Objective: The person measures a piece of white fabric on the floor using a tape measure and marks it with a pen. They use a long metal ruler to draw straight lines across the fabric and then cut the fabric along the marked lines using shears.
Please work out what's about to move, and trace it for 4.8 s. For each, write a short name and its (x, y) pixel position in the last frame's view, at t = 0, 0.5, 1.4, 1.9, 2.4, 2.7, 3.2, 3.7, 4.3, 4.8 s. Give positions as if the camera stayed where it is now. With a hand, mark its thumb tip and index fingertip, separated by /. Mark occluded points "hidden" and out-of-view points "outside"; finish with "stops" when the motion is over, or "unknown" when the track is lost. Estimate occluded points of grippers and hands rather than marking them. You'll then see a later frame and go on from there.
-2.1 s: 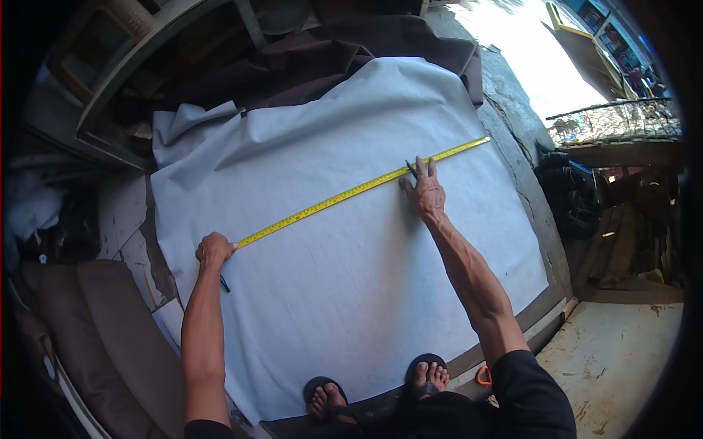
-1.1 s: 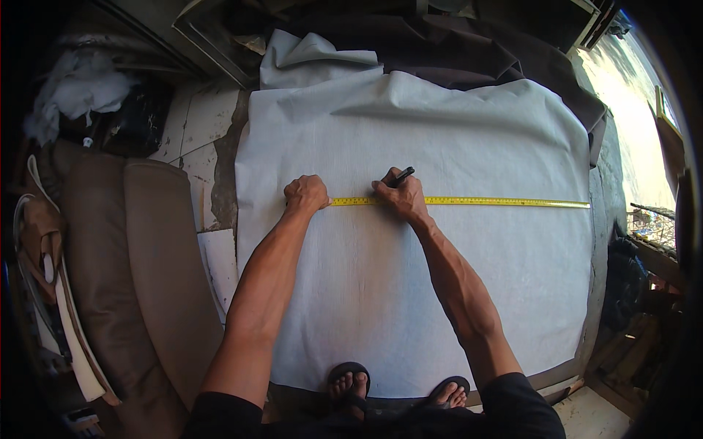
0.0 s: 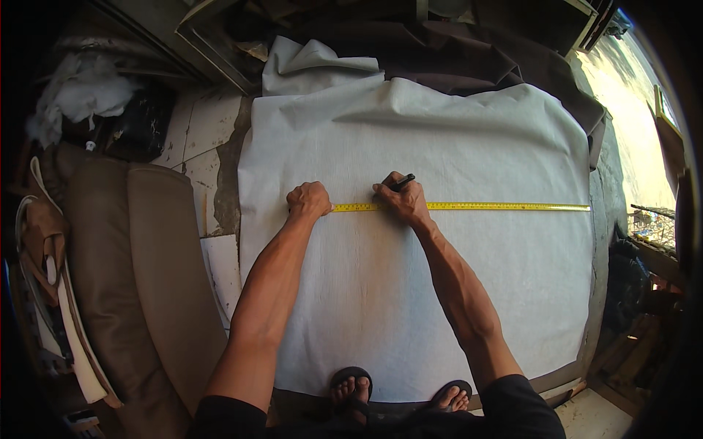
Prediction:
pink and blue tape measure with yellow blade: (317, 206) (309, 229) (306, 233) (311, 229) (297, 276) (335, 306) (324, 305) stops
black pen: (402, 183) (537, 332) (536, 407) (540, 374) (534, 270) (468, 101) (375, 230) (370, 234) (364, 231) (363, 228)
long metal ruler: (558, 392) (558, 392) (513, 406) (618, 370) (591, 301) (418, 335) (341, 346) (349, 335) (346, 337) (346, 340)
left hand: (329, 209)/(316, 204) (331, 225)/(323, 228) (323, 227)/(312, 228) (323, 224)/(315, 224) (322, 284)/(316, 267) (346, 313)/(339, 300) (362, 347)/(350, 328) (364, 333)/(356, 312) (364, 329)/(357, 309) (368, 329)/(359, 310)
right hand: (376, 186)/(383, 189) (533, 328)/(536, 327) (536, 398)/(534, 404) (658, 339)/(654, 336) unknown

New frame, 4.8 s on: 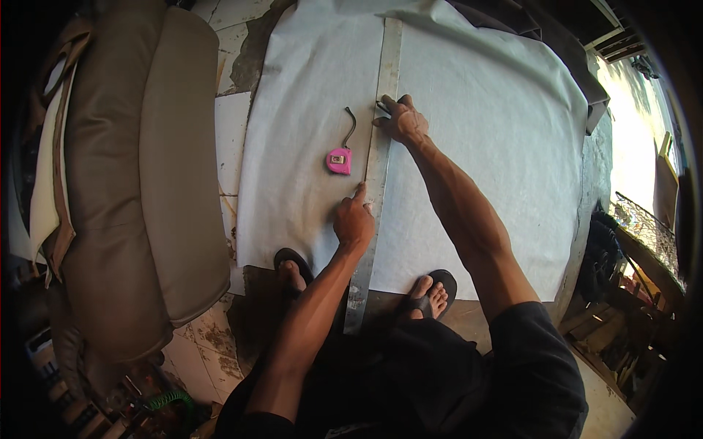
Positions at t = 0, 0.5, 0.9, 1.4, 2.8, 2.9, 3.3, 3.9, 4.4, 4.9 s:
pink and blue tape measure with yellow blade: (338, 160) (338, 160) (338, 160) (338, 160) (338, 160) (338, 160) (338, 160) (338, 160) (338, 160) (376, 172)
black pen: (383, 108) (385, 110) (387, 107) (389, 110) (420, 31) (422, 31) (399, 139) (386, 235) (452, 231) (447, 231)
long metal ruler: (378, 167) (380, 164) (379, 161) (380, 158) (385, 135) (388, 135) (381, 140) (377, 160) (351, 159) (368, 139)
left hand: (370, 209)/(363, 187) (381, 214)/(379, 176) (382, 219)/(380, 177) (381, 220)/(379, 180) (371, 226)/(381, 184) (373, 225)/(384, 183) (368, 226)/(380, 183) (368, 223)/(378, 179) (361, 205)/(364, 184) (391, 157)/(379, 156)
right hand: (377, 123)/(385, 101) (378, 124)/(384, 103) (380, 123)/(387, 99) (379, 125)/(387, 101) (414, 22)/(419, 33) (411, 26)/(415, 28) (393, 141)/(397, 132) (380, 245)/(385, 244) (446, 225)/(448, 214) (434, 230)/(438, 209)

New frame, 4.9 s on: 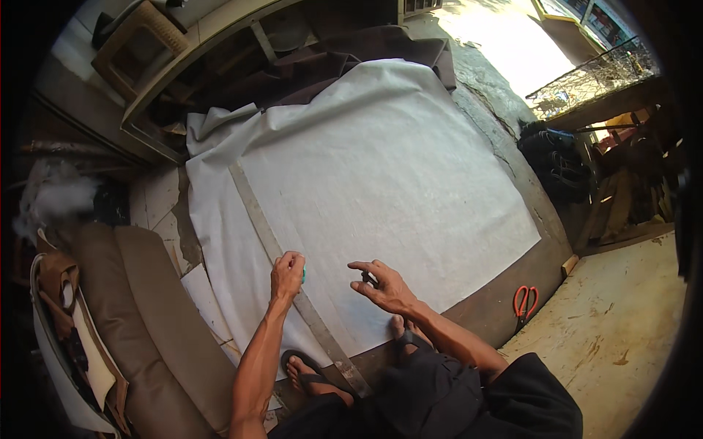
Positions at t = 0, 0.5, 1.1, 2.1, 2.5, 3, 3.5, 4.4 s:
pink and blue tape measure with yellow blade: (299, 272) (432, 232) (400, 81) (396, 72) (399, 83) (392, 85) (398, 85) (399, 87)
black pen: (369, 279) (449, 243) (517, 277) (519, 278) (524, 282) (477, 143) (429, 106) (432, 112)
left hand: (303, 255)/(301, 257) (436, 255)/(407, 238) (382, 94)/(374, 91) (395, 86)/(391, 81) (402, 95)/(394, 85) (396, 98)/(387, 86) (401, 96)/(394, 88) (404, 98)/(397, 89)
right hand: (356, 286)/(352, 268) (431, 239)/(431, 245) (512, 266)/(510, 276) (517, 268)/(517, 278) (521, 272)/(521, 282) (490, 130)/(466, 144) (418, 97)/(417, 100) (422, 99)/(426, 95)

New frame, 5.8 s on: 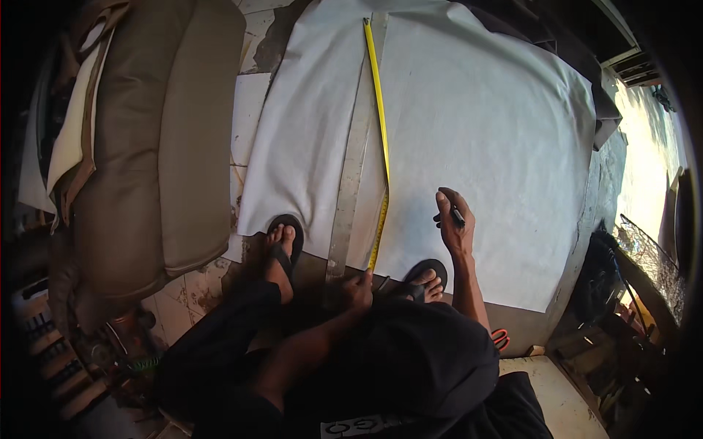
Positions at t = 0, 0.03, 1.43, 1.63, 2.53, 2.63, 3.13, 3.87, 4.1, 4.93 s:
pink and blue tape measure with yellow blade: (364, 283) (362, 284) (353, 298) (355, 301) (352, 301) (348, 296) (288, 153) (234, 148) stops
black pen: (455, 213) (454, 214) (455, 50) (458, 39) (460, 41) (463, 67) (421, 239) (420, 220) (400, 208) (445, 143)
long metal ruler: (355, 154) (355, 154) (355, 154) (355, 154) (355, 154) (355, 154) (355, 154) (345, 140) (388, 122) (426, 161)
left hand: (370, 268)/(370, 283) (369, 270)/(369, 285) (362, 290)/(355, 305) (363, 291)/(356, 304) (359, 287)/(352, 288) (357, 281)/(352, 280) (303, 148)/(286, 140) (357, 159)/(335, 151) (403, 120)/(395, 125) (403, 201)/(392, 199)
right hand: (443, 196)/(442, 193) (442, 194)/(441, 191) (444, 42)/(443, 44) (443, 31)/(442, 33) (447, 34)/(447, 40) (457, 54)/(454, 59) (413, 225)/(409, 222) (412, 208)/(412, 202) (392, 203)/(398, 192) (432, 139)/(429, 142)

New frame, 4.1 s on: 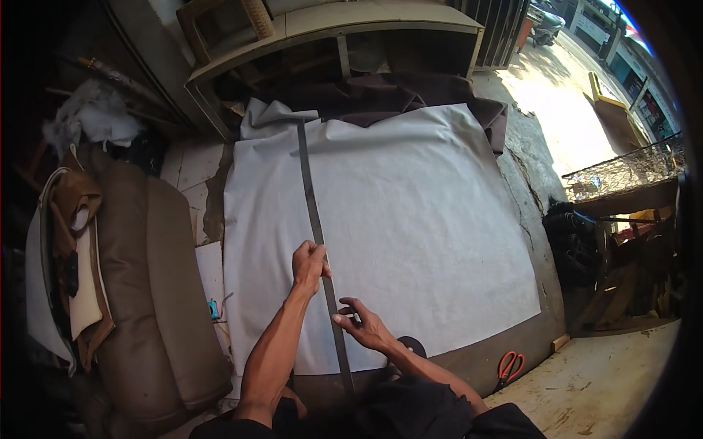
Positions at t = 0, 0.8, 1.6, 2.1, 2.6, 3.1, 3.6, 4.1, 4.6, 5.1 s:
black pen: (351, 315) (370, 249) (410, 256) (422, 336) (438, 249) (428, 227) (418, 183) (425, 187) (420, 176) (431, 178)
long metal ruler: (322, 255) (359, 271) (368, 245) (378, 342) (398, 255) (396, 215) (391, 169) (388, 181) (380, 170) (376, 173)
left hand: (326, 250)/(321, 257) (356, 309)/(348, 311) (315, 339)/(298, 316) (301, 321)/(289, 305) (338, 283)/(329, 263) unknown
right hand: (341, 314)/(347, 304) (358, 251)/(359, 254) (405, 259)/(403, 242) (425, 330)/(410, 325) (443, 243)/(433, 227) (429, 226)/(429, 209) (427, 183)/(425, 169) (428, 187)/(426, 177) (426, 177)/(425, 164) (433, 179)/(435, 165)

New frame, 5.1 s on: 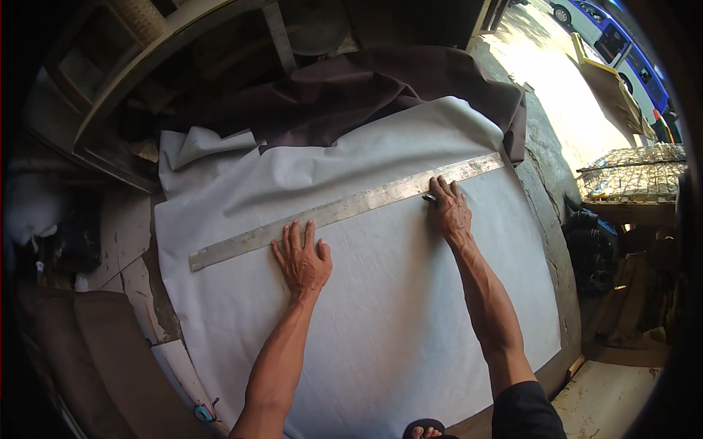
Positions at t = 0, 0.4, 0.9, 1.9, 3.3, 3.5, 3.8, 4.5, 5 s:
black pen: (429, 199) (436, 194) (437, 197) (280, 210) (516, 137) (524, 147) (529, 363) hidden hidden
long metal ruler: (351, 205) (346, 212) (351, 208) (337, 215) (356, 207) (354, 209) (356, 203) (270, 135) (264, 152)
orange-handled shears: (526, 406) (526, 406) (526, 406) (526, 406) (526, 406) (526, 406) (526, 406) (526, 406) (524, 384)
left hand: (319, 244)/(307, 223) (323, 246)/(312, 228) (325, 244)/(315, 222) (330, 244)/(322, 234) (320, 247)/(316, 225) (325, 246)/(321, 225) (319, 235)/(312, 213) (263, 208)/(254, 190) outside
right hand: (434, 201)/(433, 178) (437, 197)/(434, 179) (437, 197)/(437, 178) (271, 213)/(273, 214) (506, 136)/(512, 146) (521, 146)/(522, 144) (525, 357)/(532, 347) (508, 407)/(526, 394) (516, 381)/(533, 376)

